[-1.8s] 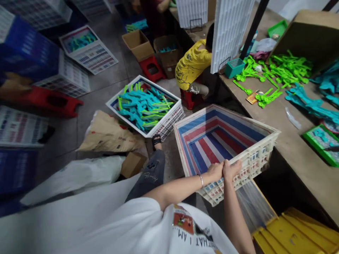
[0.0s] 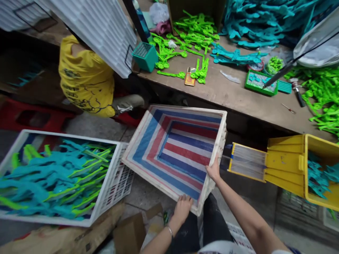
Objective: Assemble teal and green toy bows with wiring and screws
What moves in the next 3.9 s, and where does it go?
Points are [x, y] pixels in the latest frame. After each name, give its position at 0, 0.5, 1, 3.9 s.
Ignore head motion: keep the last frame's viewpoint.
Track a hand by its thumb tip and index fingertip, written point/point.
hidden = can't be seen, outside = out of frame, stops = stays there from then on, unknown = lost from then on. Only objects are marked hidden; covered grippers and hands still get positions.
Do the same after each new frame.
cream plastic crate with striped lining: [179, 155] [180, 156] [175, 141] [172, 164]
left hand: [189, 204]/[191, 203] [193, 200]/[194, 198] [197, 190]/[195, 186] [197, 188]/[194, 186]
right hand: [207, 166]/[217, 153] [210, 166]/[219, 154] [210, 161]/[217, 151] [208, 141]/[209, 134]

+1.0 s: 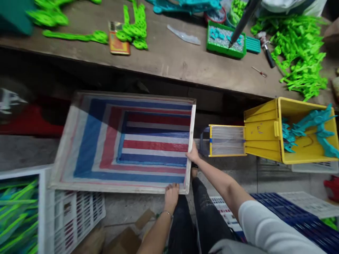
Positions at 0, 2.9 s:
cream plastic crate with striped lining: [132, 143] [141, 171]
right hand: [187, 153]/[193, 140] [182, 131]/[181, 122]

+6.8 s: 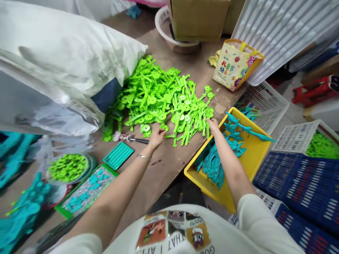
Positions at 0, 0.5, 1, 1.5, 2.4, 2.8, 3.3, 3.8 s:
bunch of green plastic bow limbs: [190, 120] [189, 115] [179, 126] [178, 133] [175, 130] [172, 134] stops
single green plastic bow limb: hidden hidden hidden hidden [187, 151] [168, 176] [150, 161] [158, 164]
right hand: [207, 116]/[208, 117] [197, 117]/[203, 115] unknown

